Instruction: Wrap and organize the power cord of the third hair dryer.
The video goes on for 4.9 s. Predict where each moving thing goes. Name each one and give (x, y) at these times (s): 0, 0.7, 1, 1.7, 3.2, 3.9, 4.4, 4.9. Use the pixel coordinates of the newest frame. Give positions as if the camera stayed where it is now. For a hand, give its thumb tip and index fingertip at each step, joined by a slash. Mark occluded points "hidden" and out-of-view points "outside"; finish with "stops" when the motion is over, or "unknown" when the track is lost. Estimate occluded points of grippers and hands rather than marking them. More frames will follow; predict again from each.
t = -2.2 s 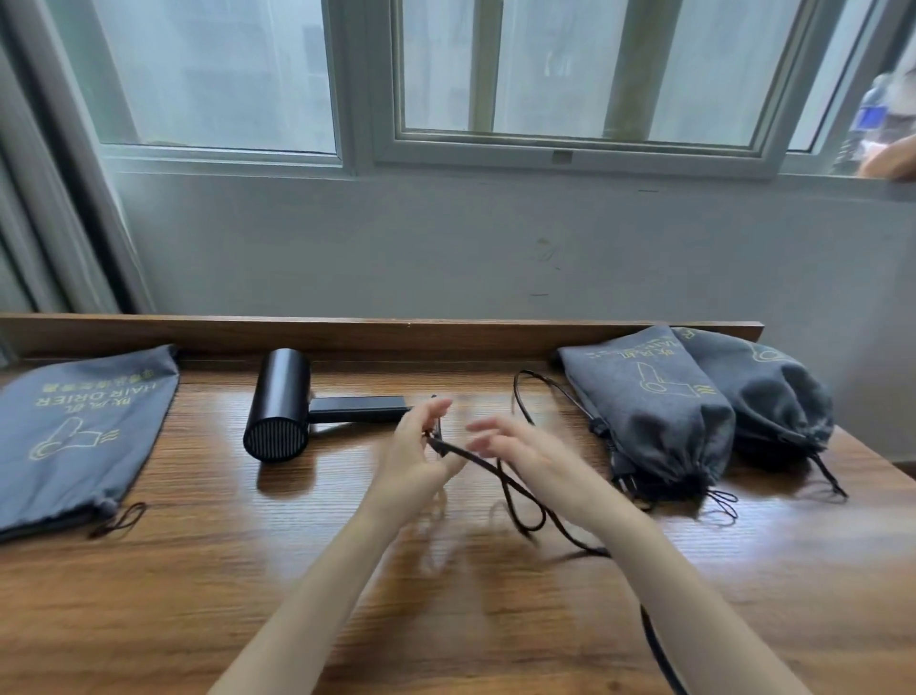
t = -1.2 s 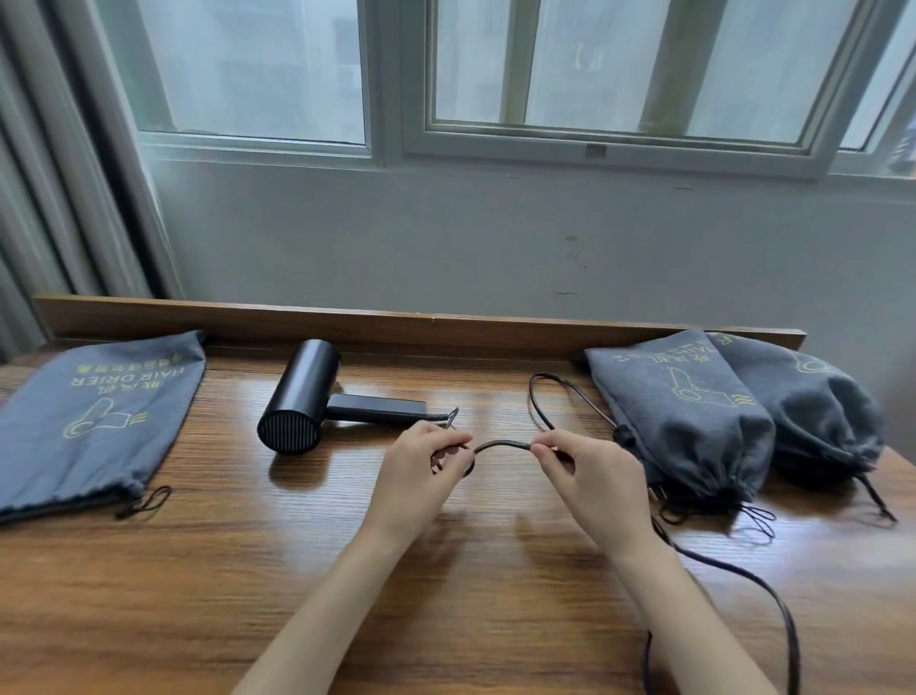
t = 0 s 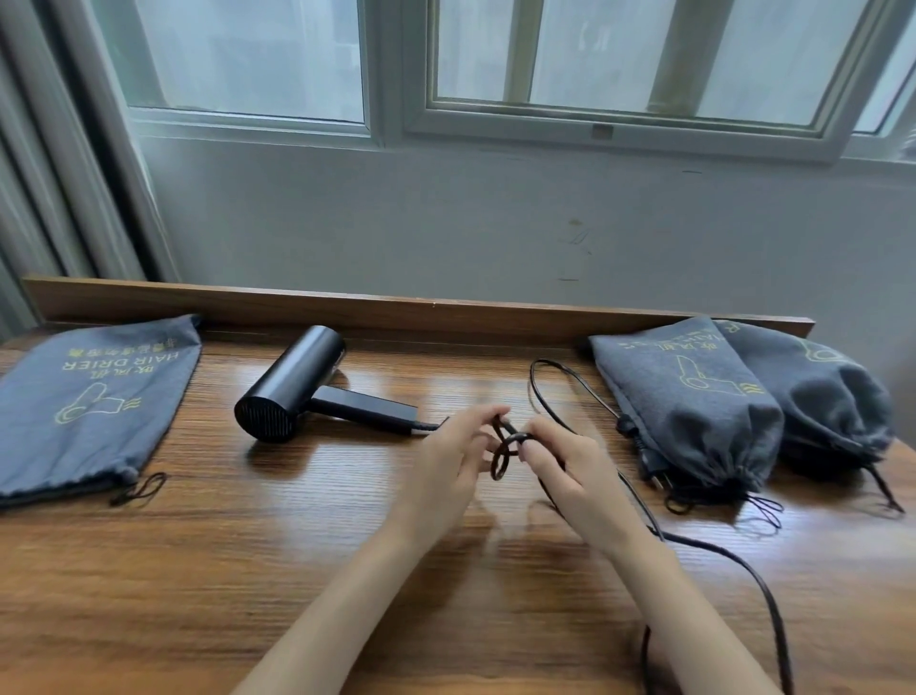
black power cord with plug: (512, 441) (525, 473) (505, 453) (550, 497) (466, 466) (506, 484) (519, 436) (469, 413)
left hand: (485, 432)/(509, 401) (498, 446)/(526, 408) (422, 393)/(437, 403) (493, 473)/(535, 428) (328, 412)/(356, 403) (521, 459)/(525, 484) (515, 394)/(544, 427) (347, 380)/(335, 350)
right hand: (521, 444)/(526, 465) (525, 450)/(503, 459) (527, 439)/(517, 450) (543, 435)/(519, 450) (545, 461)/(545, 481) (551, 451)/(550, 493) (496, 492)/(481, 462) (513, 475)/(522, 476)

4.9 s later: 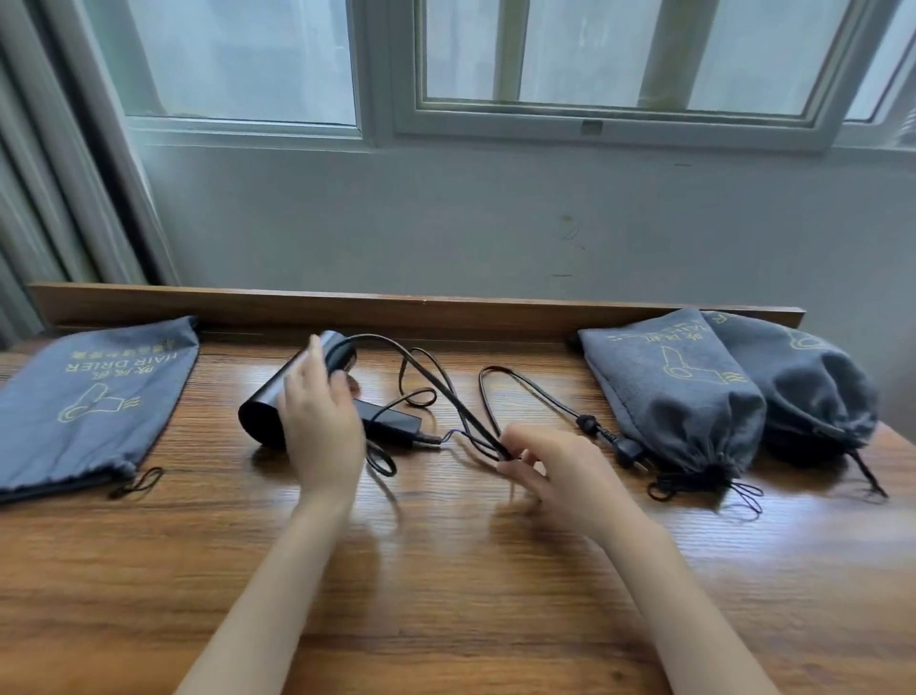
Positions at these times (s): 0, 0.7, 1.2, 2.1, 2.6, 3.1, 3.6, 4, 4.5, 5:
black power cord with plug: (451, 404) (467, 426) (461, 452) (414, 404) (424, 404) (446, 406) (447, 397) (478, 436) (487, 448) (554, 430)
left hand: (332, 374)/(321, 346) (462, 454)/(459, 476) (470, 442)/(471, 470) (487, 449)/(532, 430) (380, 364)/(386, 406) (419, 368)/(442, 388) (296, 327)/(288, 313) (413, 456)/(385, 471) (456, 421)/(460, 419) (440, 437)/(439, 415)
right hand: (494, 464)/(502, 465) (528, 462)/(523, 435) (474, 465)/(463, 434) (493, 461)/(494, 458) (502, 454)/(502, 442) (503, 423)/(501, 387) (687, 292)/(659, 290) (656, 356)/(632, 355) (458, 451)/(503, 404) (688, 300)/(675, 282)

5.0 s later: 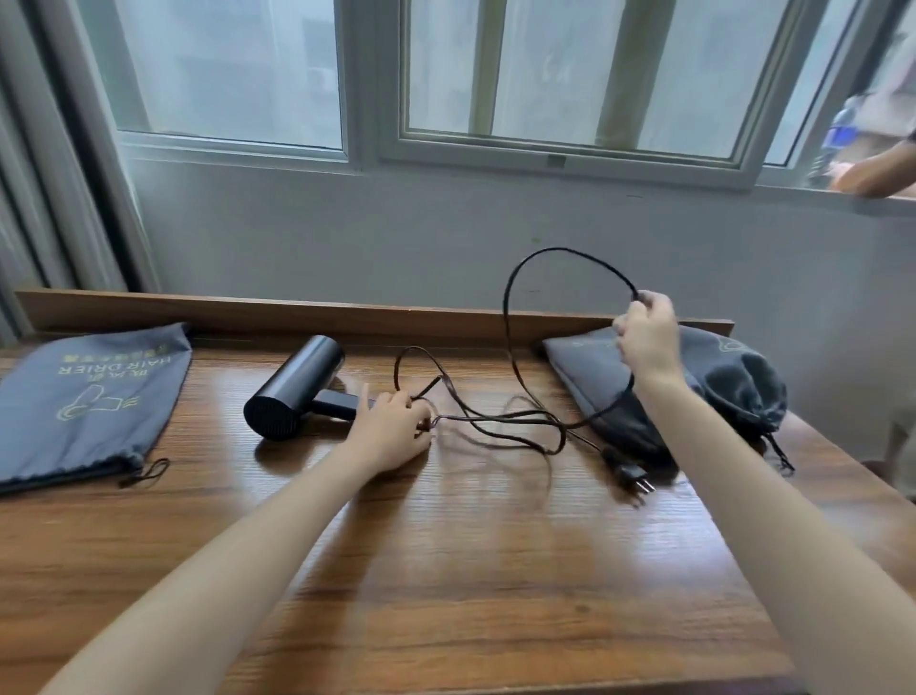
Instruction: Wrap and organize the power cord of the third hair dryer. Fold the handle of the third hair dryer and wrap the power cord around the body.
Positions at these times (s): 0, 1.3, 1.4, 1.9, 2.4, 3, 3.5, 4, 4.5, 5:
black folding hair dryer: (302, 390) (266, 383) (258, 382) (295, 387) (305, 396) (374, 404) (393, 393) (407, 400) (433, 401) (445, 414)
black power cord with plug: (530, 413) (585, 327) (607, 328) (596, 331) (589, 365) stops
left hand: (428, 429)/(427, 410) (366, 328)/(383, 312) (352, 318)/(374, 301) (436, 364)/(454, 380) (418, 387)/(402, 366) (367, 434)/(352, 374) (397, 394)/(390, 363) (414, 378)/(396, 370) (427, 389)/(425, 375) (438, 436)/(421, 362)
right hand: (635, 307)/(626, 293) (570, 349)/(584, 378) (603, 348)/(634, 373) (591, 335)/(585, 334) (470, 401)/(465, 408) (413, 440)/(418, 423) (450, 403)/(451, 418) (454, 380)/(451, 402) (456, 390)/(455, 406) (475, 393)/(479, 364)

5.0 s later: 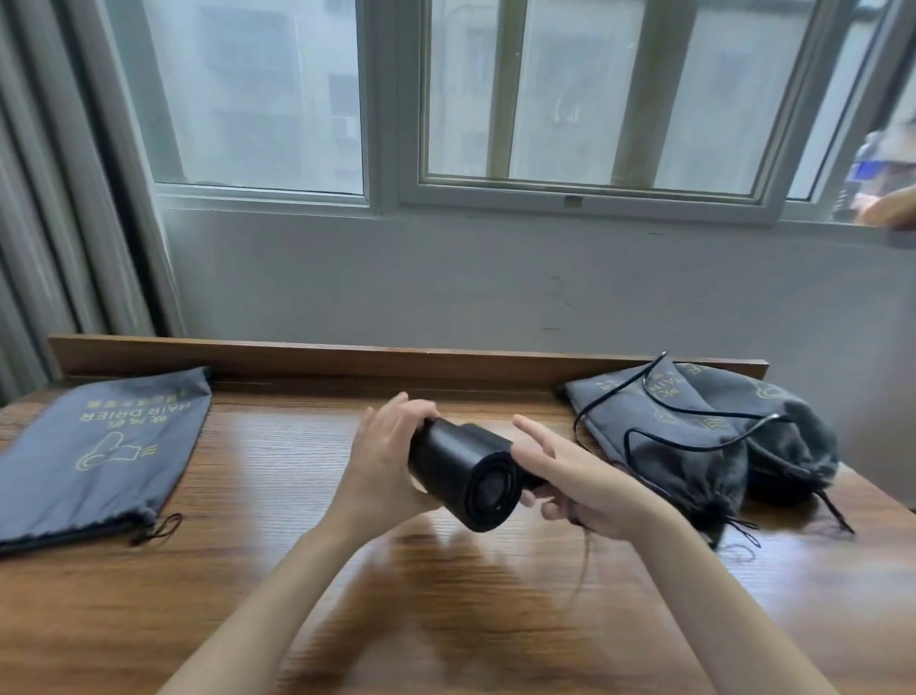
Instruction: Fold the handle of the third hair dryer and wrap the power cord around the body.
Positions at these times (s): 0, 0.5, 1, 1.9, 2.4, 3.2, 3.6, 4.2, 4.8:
black folding hair dryer: (467, 471) (454, 450) (430, 448) (453, 484) (444, 465) (416, 454) (457, 525) (386, 444) (401, 443)
black power cord with plug: (666, 434) (592, 389) (566, 409) (566, 387) (538, 470) (474, 520) (526, 462) (376, 488) (467, 490)
left hand: (459, 496)/(441, 415) (455, 441)/(464, 450) (442, 439)/(427, 424) (440, 472)/(463, 478) (451, 461)/(437, 444) (394, 430)/(448, 439) (451, 517)/(472, 508) (383, 421)/(387, 433) (371, 423)/(433, 436)
right hand: (498, 450)/(501, 415) (565, 414)/(541, 421) (515, 433)/(501, 447) (494, 470)/(506, 462) (516, 406)/(524, 416) (506, 523)/(509, 539) (536, 436)/(534, 444) (458, 485)/(447, 512) (537, 467)/(560, 478)

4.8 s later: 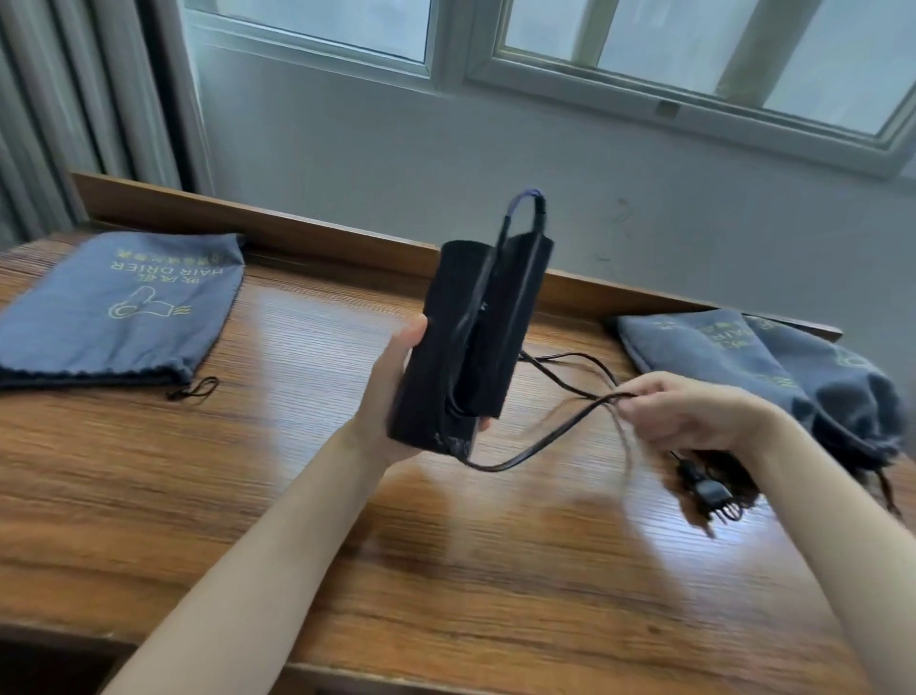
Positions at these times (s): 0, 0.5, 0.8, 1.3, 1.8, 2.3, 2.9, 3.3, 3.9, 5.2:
black folding hair dryer: (464, 344) (519, 429) (527, 416) (507, 394) (469, 348) (540, 446) (475, 360) (445, 343) (438, 343) (459, 356)
black power cord with plug: (580, 401) (608, 369) (645, 382) (616, 379) (504, 408) (553, 468) (515, 362) (480, 350) (464, 381) (495, 361)
left hand: (436, 316)/(500, 342) (520, 415)/(529, 411) (527, 404)/(537, 390) (522, 374)/(517, 368) (458, 323)/(498, 336) (533, 434)/(546, 433) (485, 343)/(480, 345) (439, 316)/(465, 317) (420, 313)/(474, 322) (469, 327)/(464, 336)
right hand: (603, 395)/(628, 410) (588, 304)/(589, 320) (624, 289)/(614, 313) (578, 305)/(561, 339) (516, 432)/(532, 470) (626, 414)/(653, 435) (536, 351)/(541, 384) (501, 391)/(499, 433) (555, 380)/(578, 408) (517, 362)/(518, 396)

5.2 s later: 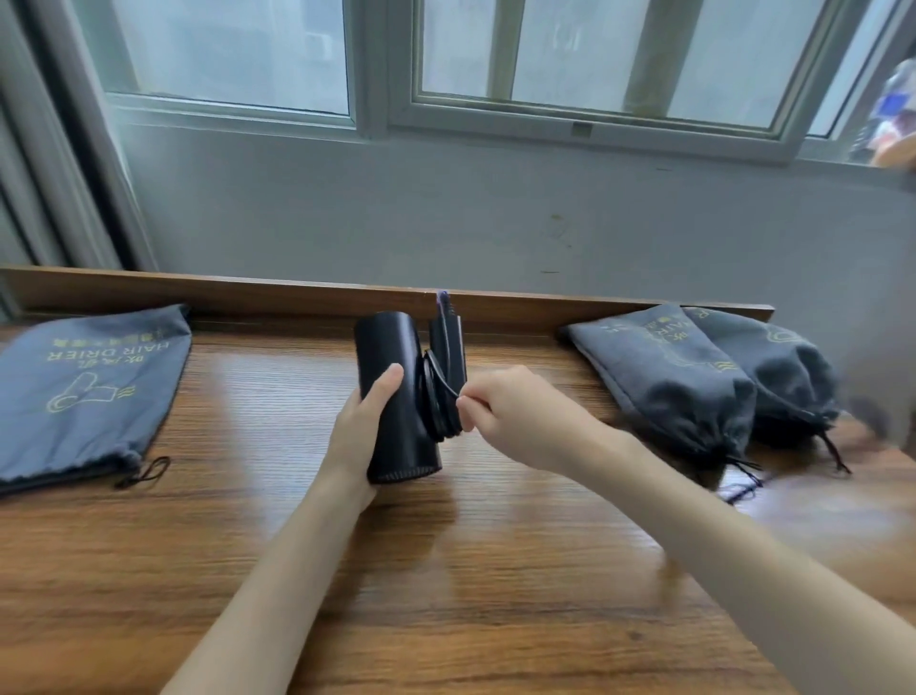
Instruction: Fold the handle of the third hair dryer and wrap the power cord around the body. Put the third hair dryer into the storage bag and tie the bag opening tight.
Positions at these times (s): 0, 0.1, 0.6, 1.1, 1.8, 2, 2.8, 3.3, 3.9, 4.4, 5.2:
black folding hair dryer: (408, 394) (397, 388) (384, 375) (465, 457) (386, 385) (382, 383) (461, 461) (423, 406) (362, 400) (208, 451) (423, 403)
black power cord with plug: (441, 394) (434, 387) (407, 407) (494, 460) (406, 394) (395, 405) (488, 475) (457, 405) (398, 392) (258, 430) (463, 385)
flat gray drawstring bag: (86, 396) (86, 396) (86, 396) (86, 396) (86, 396) (86, 396) (86, 396) (86, 396) (86, 396) (53, 396) (299, 393)
left hand: (409, 366)/(412, 373) (389, 361)/(401, 366) (351, 356)/(412, 350) (468, 437)/(479, 428) (350, 366)/(402, 358) (350, 364)/(410, 355) (478, 445)/(474, 459) (429, 387)/(421, 376) (365, 379)/(356, 372) outside (360, 456)/(359, 457)
right hand: (461, 392)/(469, 425) (458, 402)/(465, 434) (469, 417)/(492, 446) (551, 345)/(565, 360) (445, 439)/(453, 477) (452, 447)/(476, 483) (521, 389)/(522, 386) (460, 365)/(450, 371) (397, 370)/(375, 373) (250, 397)/(227, 427) (470, 352)/(423, 389)

